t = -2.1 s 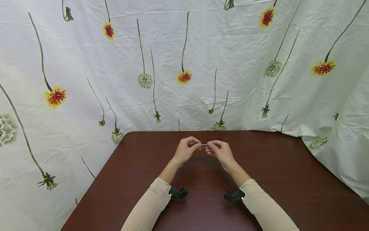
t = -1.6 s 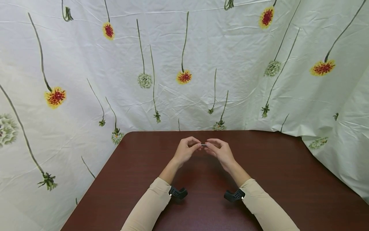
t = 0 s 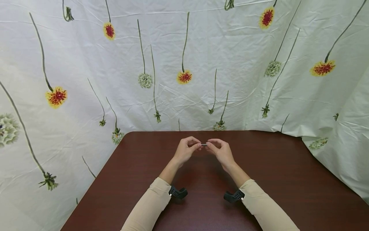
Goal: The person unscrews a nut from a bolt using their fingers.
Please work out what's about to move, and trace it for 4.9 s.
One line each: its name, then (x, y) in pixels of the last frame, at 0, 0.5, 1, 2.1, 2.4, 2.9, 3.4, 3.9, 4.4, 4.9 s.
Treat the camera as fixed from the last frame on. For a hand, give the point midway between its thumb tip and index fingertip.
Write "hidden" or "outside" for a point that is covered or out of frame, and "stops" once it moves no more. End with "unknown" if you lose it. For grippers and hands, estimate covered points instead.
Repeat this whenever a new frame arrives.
small metal bolt: (204, 145) (204, 144) (204, 144) (204, 144) (204, 144) (203, 143) (203, 143) (203, 144) (204, 147) (202, 153)
small metal nut: (208, 145) (209, 144) (208, 145) (208, 144) (209, 144) (208, 143) (207, 143) (208, 144) (212, 147) (217, 154)
left hand: (194, 144) (194, 143) (193, 143) (193, 143) (193, 143) (193, 142) (193, 142) (193, 142) (193, 146) (192, 153)
right hand: (200, 142) (199, 143) (200, 142) (201, 142) (200, 143) (200, 143) (200, 140) (200, 143) (204, 147) (208, 154)

